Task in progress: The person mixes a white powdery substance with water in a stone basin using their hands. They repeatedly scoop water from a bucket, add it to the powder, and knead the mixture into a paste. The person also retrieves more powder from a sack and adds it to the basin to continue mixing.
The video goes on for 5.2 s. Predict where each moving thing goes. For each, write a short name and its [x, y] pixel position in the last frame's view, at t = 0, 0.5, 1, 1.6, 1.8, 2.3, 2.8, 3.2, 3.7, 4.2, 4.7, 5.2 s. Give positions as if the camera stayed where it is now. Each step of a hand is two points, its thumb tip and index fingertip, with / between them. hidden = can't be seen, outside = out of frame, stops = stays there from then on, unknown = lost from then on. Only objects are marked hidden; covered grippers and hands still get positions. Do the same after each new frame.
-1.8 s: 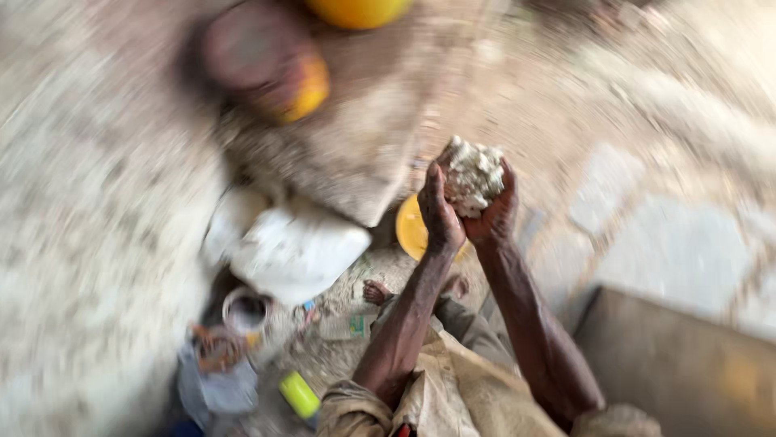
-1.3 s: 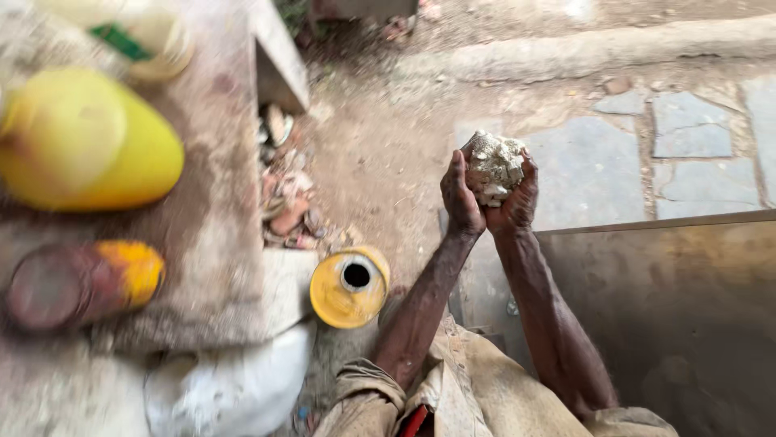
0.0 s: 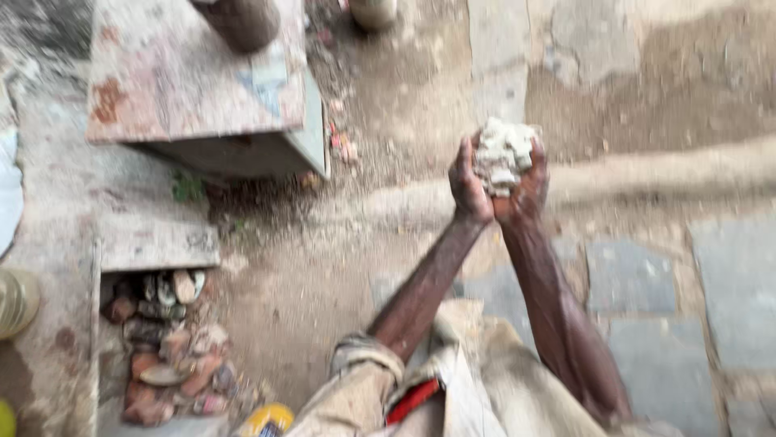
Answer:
handful of white powder chunks: [503, 155] outside outside outside outside outside outside outside outside stops
left hand: [461, 147]/[488, 133] [456, 18]/[481, 6] outside outside outside outside outside outside outside outside outside outside
right hand: [537, 142]/[514, 129] outside outside outside outside outside outside outside outside outside outside outside

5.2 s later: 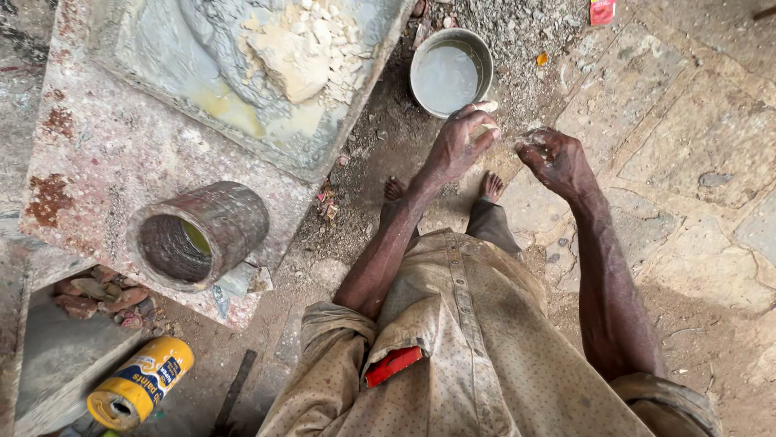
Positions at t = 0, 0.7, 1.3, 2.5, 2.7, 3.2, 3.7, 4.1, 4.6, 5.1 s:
beige lump of paste: [289, 58] [289, 58] [289, 58] [334, 66] [329, 68] [301, 13] [325, 61] [328, 74] [334, 38] [334, 38]
left hand: [493, 134]/[491, 130] [498, 126]/[490, 122] [369, 156]/[349, 146] [314, 152]/[282, 155] [313, 152]/[282, 154] [315, 153]/[283, 154] [318, 150]/[284, 152] [310, 155]/[278, 156] [295, 22]/[254, 18] [283, 30]/[238, 19]
right hand: [518, 150]/[523, 144] [629, 169]/[625, 174] [497, 54]/[491, 48] [340, 76]/[325, 10] [339, 84]/[327, 16] [304, 30]/outside [340, 58]/[355, 14] [294, 25]/[294, 7] [348, 22]/outside [353, 7]/outside

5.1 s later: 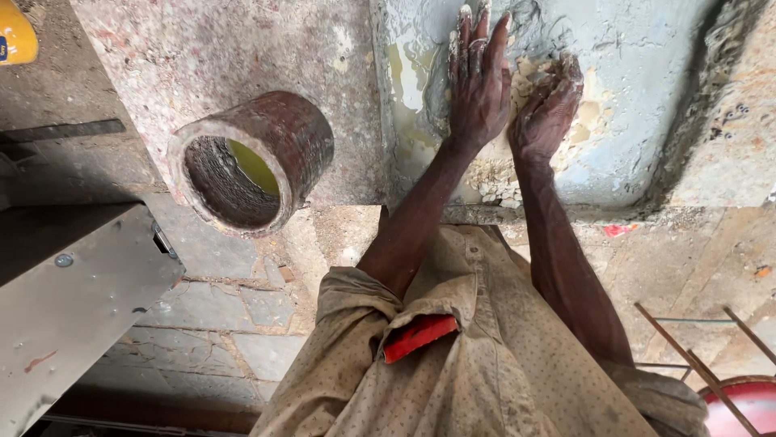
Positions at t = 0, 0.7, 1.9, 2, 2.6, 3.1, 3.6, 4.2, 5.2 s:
beige lump of paste: [509, 103] [505, 125] [506, 124] [496, 125] [490, 160] [490, 173] [490, 176] [483, 167] [520, 171]
left hand: [502, 69]/[499, 28] [500, 75]/[493, 39] [475, 95]/[464, 61] [473, 117]/[459, 82] [479, 163]/[472, 107] [475, 186]/[483, 132] [476, 189]/[484, 144] [463, 168]/[474, 138] [439, 205]/[439, 185]
right hand: [543, 93]/[567, 78] [554, 88]/[585, 75] [560, 102]/[569, 81] [518, 127]/[540, 106] [488, 188]/[519, 144] [475, 205]/[499, 136] [477, 197]/[510, 136] [490, 165]/[498, 127] [654, 131]/[645, 124]

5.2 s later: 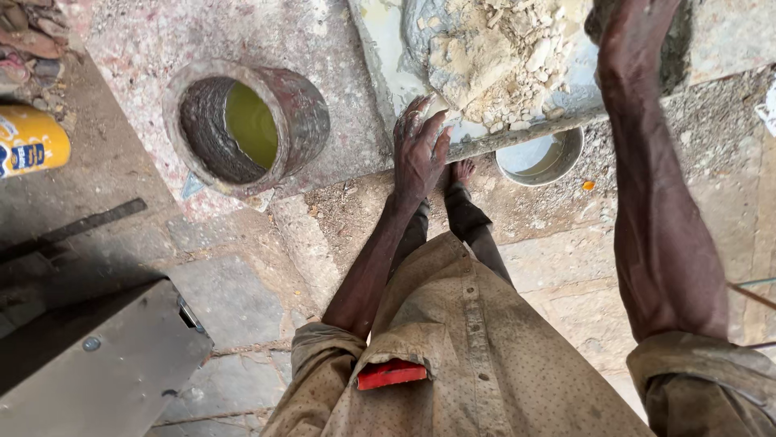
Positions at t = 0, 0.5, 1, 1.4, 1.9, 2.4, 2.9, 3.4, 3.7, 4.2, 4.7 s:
left hand: [446, 134]/[441, 114] [527, 160]/[522, 141] [547, 125]/[542, 122] [539, 106]/[533, 108] [617, 94]/[627, 98] [674, 44]/[689, 69] [483, 39]/[495, 14] [482, 115]/[483, 87] [479, 114]/[477, 89] [478, 113]/[475, 94] [481, 119]/[478, 100]
right hand: outside [694, 84]/[672, 81] [592, 152]/[586, 147] [568, 127]/[558, 125] [648, 105]/[624, 92] [755, 39]/[724, 38] outside/[604, 6] outside outside outside [615, 68]/[600, 71]

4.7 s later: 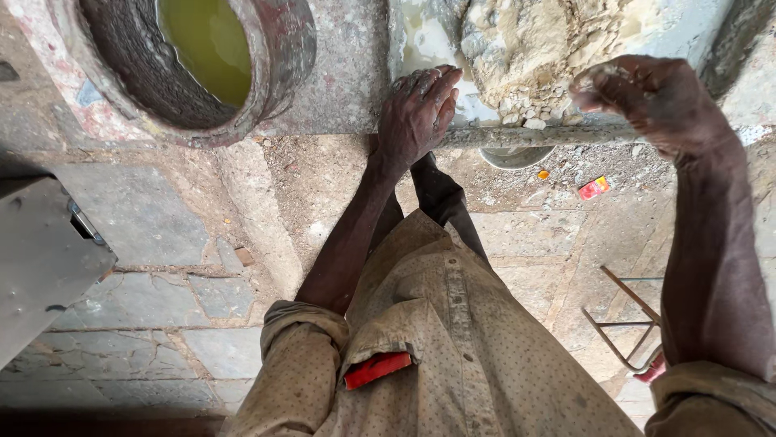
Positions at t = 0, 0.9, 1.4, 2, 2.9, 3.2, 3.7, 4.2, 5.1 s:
beige lump of paste: [515, 42] [529, 54] [530, 50] [534, 45] [536, 52] [539, 48] stops
right hand: [602, 82]/[587, 79] [530, 101]/[560, 72] [535, 119]/[562, 100] [577, 69]/[591, 59] [576, 80]/[598, 69] [562, 98]/[572, 93] [546, 93]/[562, 75] [590, 54]/[608, 23] [565, 105]/[583, 93]

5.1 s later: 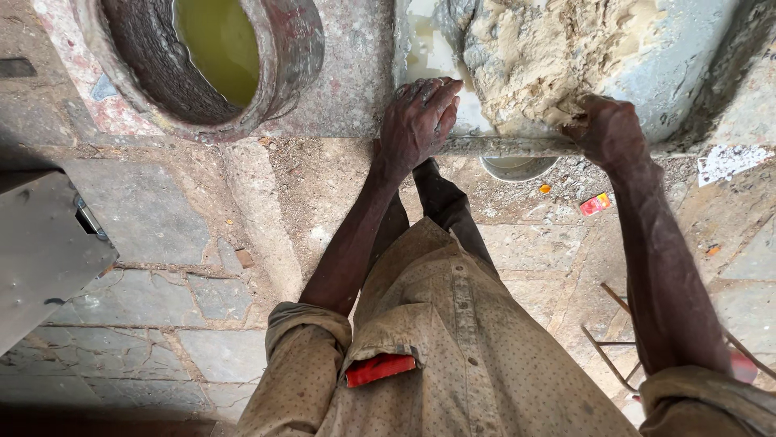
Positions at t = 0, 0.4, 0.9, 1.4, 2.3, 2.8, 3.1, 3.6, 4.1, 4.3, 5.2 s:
beige lump of paste: [533, 63] [537, 64] [538, 63] [545, 68] [520, 59] [540, 44] [527, 47] [534, 49] [529, 44] [530, 33] [528, 36]
left hand: [454, 103]/[457, 82] [455, 109]/[459, 87] [456, 109]/[461, 91] [459, 113]/[462, 92] [453, 102]/[454, 80] [451, 99]/[451, 75] [448, 98]/[446, 69] [449, 101]/[451, 72] [447, 105]/[448, 75] [438, 104]/[442, 74] [436, 107]/[437, 70]
right hand: [560, 123]/[576, 112] [553, 128]/[562, 111] [556, 122]/[575, 111] [558, 129]/[563, 113] [488, 99]/[517, 3] [552, 68]/[579, 3] [562, 47]/[583, 7] [542, 50]/outside outside outside outside

